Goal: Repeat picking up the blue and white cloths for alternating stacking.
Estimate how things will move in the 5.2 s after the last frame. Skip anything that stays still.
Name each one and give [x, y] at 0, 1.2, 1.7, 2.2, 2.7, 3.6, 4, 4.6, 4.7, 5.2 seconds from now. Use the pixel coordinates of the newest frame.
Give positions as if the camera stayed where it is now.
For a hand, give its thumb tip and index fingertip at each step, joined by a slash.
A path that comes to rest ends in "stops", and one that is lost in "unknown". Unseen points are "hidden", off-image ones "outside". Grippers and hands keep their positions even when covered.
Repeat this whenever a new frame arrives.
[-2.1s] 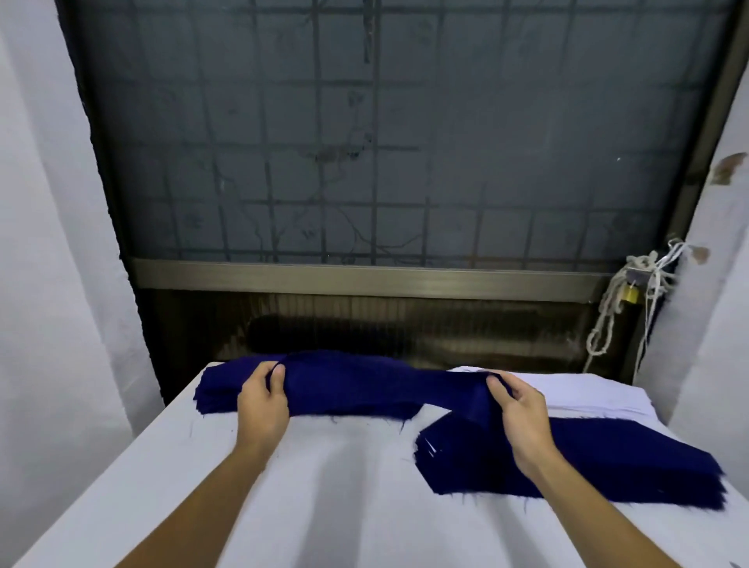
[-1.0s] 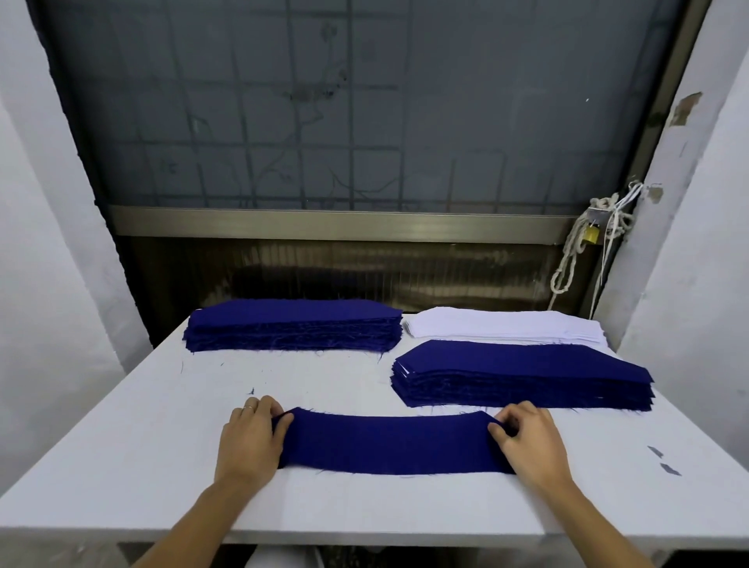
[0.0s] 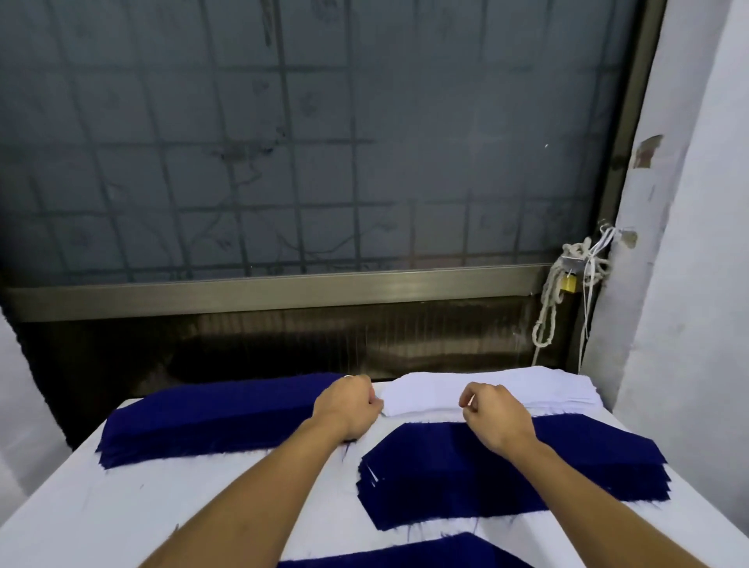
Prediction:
white cloth piece: [486, 383] [492, 366] [501, 363] [463, 357] [413, 363] [351, 557] outside outside stops
left hand: [380, 396]/[372, 399] [430, 374]/[430, 357] [434, 350]/[429, 357] [390, 323]/[389, 339] [313, 334]/[314, 348] [221, 504]/[210, 539] [220, 555]/outside [218, 538]/outside [220, 539]/outside [226, 557]/[203, 560]
right hand: [468, 403]/[462, 400] [435, 373]/[436, 359] [439, 354]/[436, 352] [478, 354]/[482, 358] [491, 364]/[495, 371] [473, 510]/[475, 517] [486, 547]/outside [483, 554]/[489, 567] [482, 557]/outside [502, 551]/[495, 560]

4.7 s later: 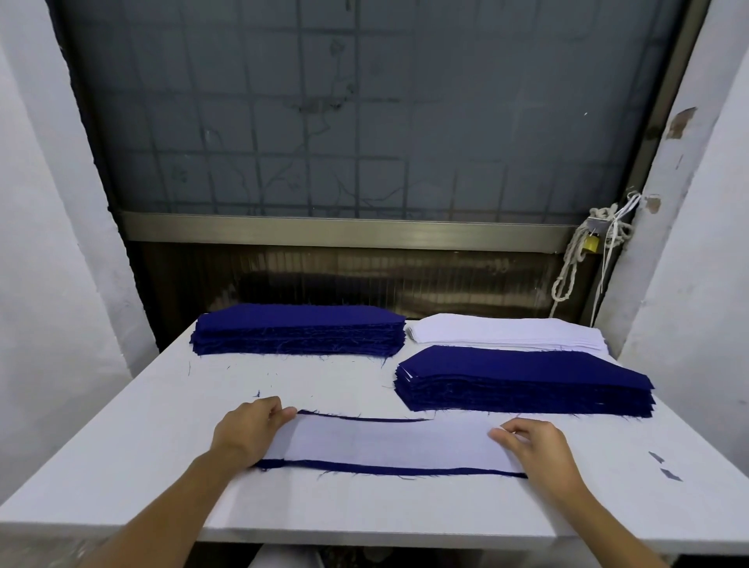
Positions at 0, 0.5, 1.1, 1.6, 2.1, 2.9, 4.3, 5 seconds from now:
white cloth piece: [509, 330] [509, 330] [509, 330] [509, 330] [519, 318] [515, 315] [410, 326] [393, 438]
left hand: [292, 403]/[269, 427] [294, 417]/[277, 418] [378, 345]/[367, 343] [447, 319]/[437, 314] [454, 322]/[447, 319] [456, 307]/[455, 307] [321, 296]/[320, 301] [300, 401]/[283, 414]
right hand: [491, 435]/[494, 442] [506, 435]/[500, 437] [501, 351]/[493, 355] [484, 322]/[482, 323] [471, 317]/[473, 307] [464, 310]/[462, 305] [490, 318]/[484, 316] [503, 428]/[492, 426]

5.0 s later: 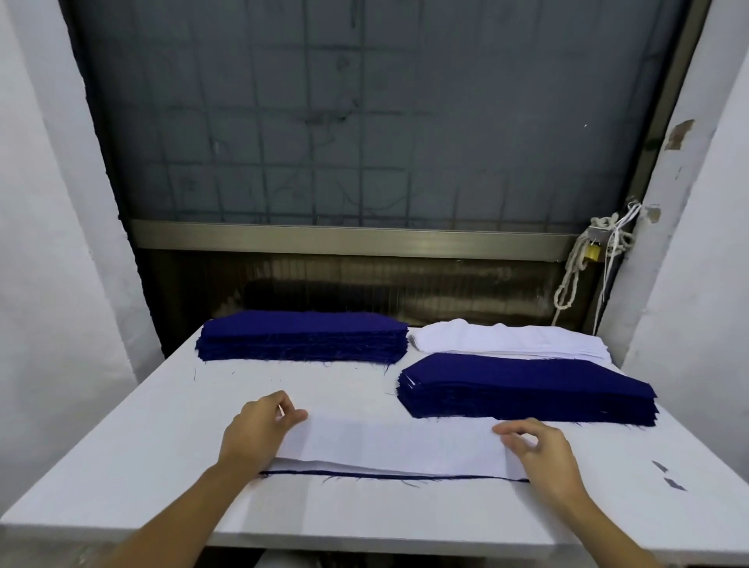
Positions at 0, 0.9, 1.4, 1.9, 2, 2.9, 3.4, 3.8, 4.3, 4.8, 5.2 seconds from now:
blue cloth piece: [304, 322] [304, 322] [304, 322] [304, 322] [304, 322] [304, 322] [314, 235] [318, 211] [333, 205] [382, 212] [415, 299]
left hand: [304, 407]/[287, 421] [302, 411]/[281, 431] [277, 426]/[279, 426] [293, 430]/[285, 437] [299, 410]/[289, 418] [309, 322]/[305, 324] [328, 325]/[327, 318] [339, 305]/[326, 303] [288, 293]/[290, 295] [291, 286]/[292, 289] [296, 316]/[306, 333]
right hand: [505, 437]/[494, 434] [509, 439]/[498, 441] [516, 442]/[501, 440] [500, 416]/[494, 422] [481, 394]/[479, 401] [384, 316]/[378, 316] [344, 311]/[338, 305] [365, 299]/[364, 297] [432, 305]/[433, 306] [480, 296]/[472, 301] [501, 337]/[490, 344]

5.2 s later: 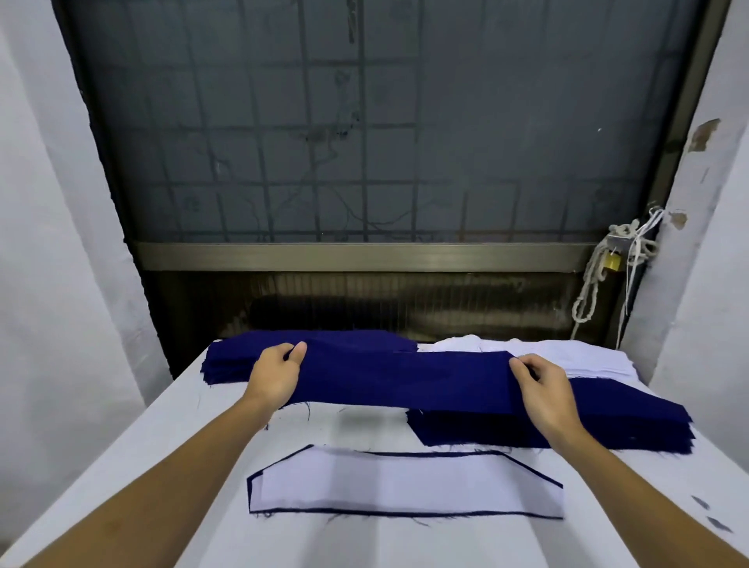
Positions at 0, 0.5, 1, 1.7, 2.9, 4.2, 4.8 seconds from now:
blue cloth piece: [404, 379] [410, 462] [407, 484] [413, 484] [510, 383] [547, 400] [547, 400]
left hand: [298, 341]/[309, 359] [300, 424]/[288, 455] [292, 447]/[275, 470] [320, 467]/[287, 464] [389, 356]/[406, 365] [353, 335]/[350, 332] [330, 340]/[325, 343]
right hand: [517, 359]/[504, 367] [522, 436]/[516, 450] [515, 457]/[522, 472] [509, 461]/[532, 450] [654, 400]/[623, 384] [524, 356]/[517, 349] [399, 335]/[393, 332]

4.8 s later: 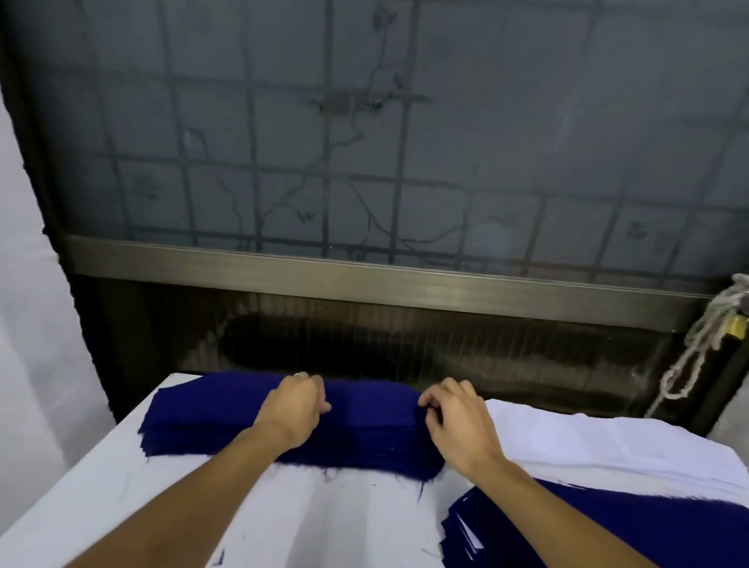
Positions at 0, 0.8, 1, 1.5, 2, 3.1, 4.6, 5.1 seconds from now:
blue cloth piece: [328, 401] [343, 399] [356, 400] [416, 432] [440, 510] outside hidden hidden
white cloth piece: [609, 443] [609, 443] [609, 443] [609, 443] [609, 443] [609, 443] [613, 439] [584, 431]
left hand: [327, 399]/[320, 403] [301, 399]/[291, 382] [268, 388]/[270, 383] [290, 383]/[292, 394] [290, 446]/[296, 470] outside [532, 418]/[520, 396] [545, 400]/[522, 399]
right hand: [426, 403]/[417, 396] [412, 393]/[407, 394] [449, 404]/[447, 403] [540, 433]/[526, 407] [600, 524]/[581, 504] outside [578, 435]/[573, 433] [567, 409]/[566, 409]

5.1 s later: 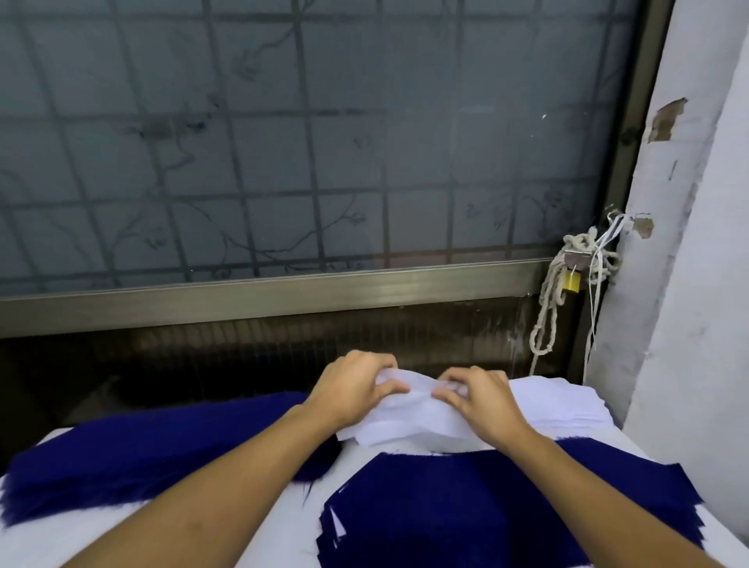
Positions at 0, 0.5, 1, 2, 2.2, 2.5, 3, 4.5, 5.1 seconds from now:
white cloth piece: [439, 404] [367, 447] [310, 517] outside outside outside outside hidden hidden
white cloth piece: hidden [482, 430] [482, 430] [482, 430] [482, 430] [482, 430] [482, 430] [480, 405] [467, 402]
left hand: [404, 382]/[386, 386] [271, 418]/[255, 430] [148, 480]/[143, 514] outside outside outside outside [410, 399]/[411, 392] [425, 391]/[419, 382]
right hand: [434, 386]/[435, 386] [452, 425]/[457, 410] [460, 460]/[466, 491] outside outside outside outside [424, 392]/[428, 378] [421, 397]/[416, 378]

